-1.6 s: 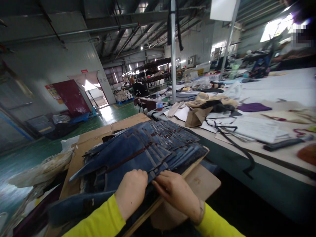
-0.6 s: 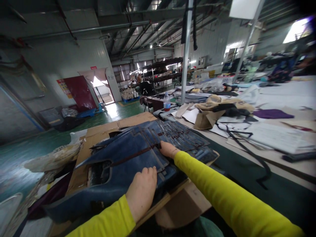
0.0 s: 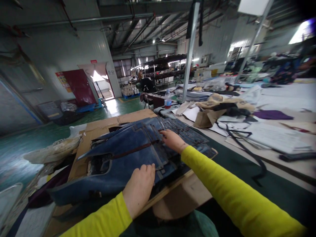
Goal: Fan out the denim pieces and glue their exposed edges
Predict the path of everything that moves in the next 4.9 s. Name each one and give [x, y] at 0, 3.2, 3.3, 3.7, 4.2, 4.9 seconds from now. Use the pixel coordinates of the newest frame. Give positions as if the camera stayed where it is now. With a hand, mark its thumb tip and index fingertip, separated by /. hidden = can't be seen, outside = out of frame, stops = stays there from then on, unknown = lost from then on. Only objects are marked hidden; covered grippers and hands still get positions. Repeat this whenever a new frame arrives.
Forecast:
blue denim piece with brown stripe: hidden outside outside hidden hidden [119, 162]
left hand: [148, 178]/[154, 165] outside outside unknown

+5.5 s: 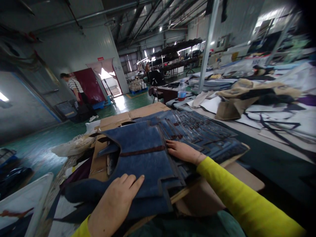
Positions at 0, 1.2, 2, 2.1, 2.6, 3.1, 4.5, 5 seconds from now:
blue denim piece with brown stripe: [138, 158] [136, 172] [137, 174] [137, 172] [141, 169] [136, 167] [137, 173] [142, 172]
left hand: [127, 191]/[143, 176] [126, 208]/[144, 195] [134, 150]/[134, 141] [134, 150]/[134, 143] [139, 142]/[141, 139] [136, 135]/[139, 134] [153, 146]/[152, 142] [151, 148]/[151, 143]
right hand: [167, 150]/[163, 148] [167, 152]/[161, 145] [168, 152]/[161, 145] [168, 152]/[161, 145] [168, 152]/[161, 145] [166, 150]/[161, 144] [169, 156]/[164, 154] [250, 160]/[237, 147]

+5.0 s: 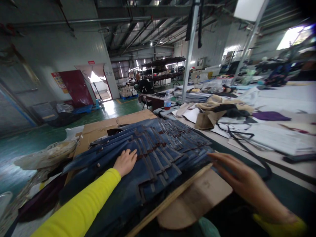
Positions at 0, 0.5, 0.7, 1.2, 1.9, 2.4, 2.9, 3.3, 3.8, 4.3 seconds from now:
left hand: [136, 156]/[136, 150] [136, 155]/[136, 150] [136, 155]/[136, 150] [136, 155]/[136, 151] [136, 156]/[135, 151] [135, 156]/[135, 151] [135, 156]/[135, 151] [135, 162]/[137, 159] [133, 166]/[135, 162] [133, 167]/[137, 168]
right hand: [218, 167]/[209, 155] [228, 144]/[220, 143] [172, 137]/[168, 137] [147, 142]/[150, 141] [145, 144]/[148, 141] [145, 154]/[149, 156] [146, 159]/[148, 159] [148, 157]/[149, 158] stops

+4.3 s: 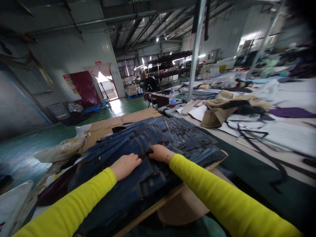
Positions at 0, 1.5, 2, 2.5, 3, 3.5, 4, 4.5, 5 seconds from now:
glue bottle with green nozzle: hidden hidden [236, 202] [192, 132] [158, 123] [149, 126] [146, 129] [146, 130] [147, 131]
left hand: [135, 163]/[138, 164] [138, 152]/[138, 147] stops

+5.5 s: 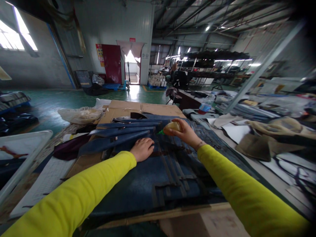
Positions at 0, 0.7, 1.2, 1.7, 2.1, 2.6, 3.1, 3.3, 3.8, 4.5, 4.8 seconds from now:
glue bottle with green nozzle: [172, 128] [172, 129] [176, 136] [177, 138] [177, 139] [180, 141] [186, 150] [187, 151] [190, 153] [182, 148] [183, 149]
right hand: [170, 130]/[172, 121] [171, 129]/[172, 121] [174, 131]/[172, 128] [175, 133]/[173, 129] [175, 135]/[173, 129] [178, 137]/[175, 131] [184, 144]/[177, 138] [186, 146]/[178, 139] [189, 149]/[181, 140] [182, 148]/[177, 136] [183, 149]/[177, 137]

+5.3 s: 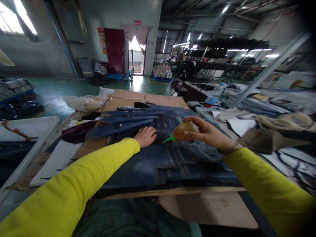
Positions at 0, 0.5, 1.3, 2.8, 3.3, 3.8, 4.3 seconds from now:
glue bottle with green nozzle: [185, 132] [179, 128] [175, 122] [184, 119] [185, 124] [186, 126] [188, 127]
right hand: [185, 133]/[183, 121] [179, 128]/[179, 119] [174, 125]/[176, 116] [182, 118]/[184, 111] [183, 120]/[183, 114] [185, 119]/[183, 115] [187, 121]/[185, 116]

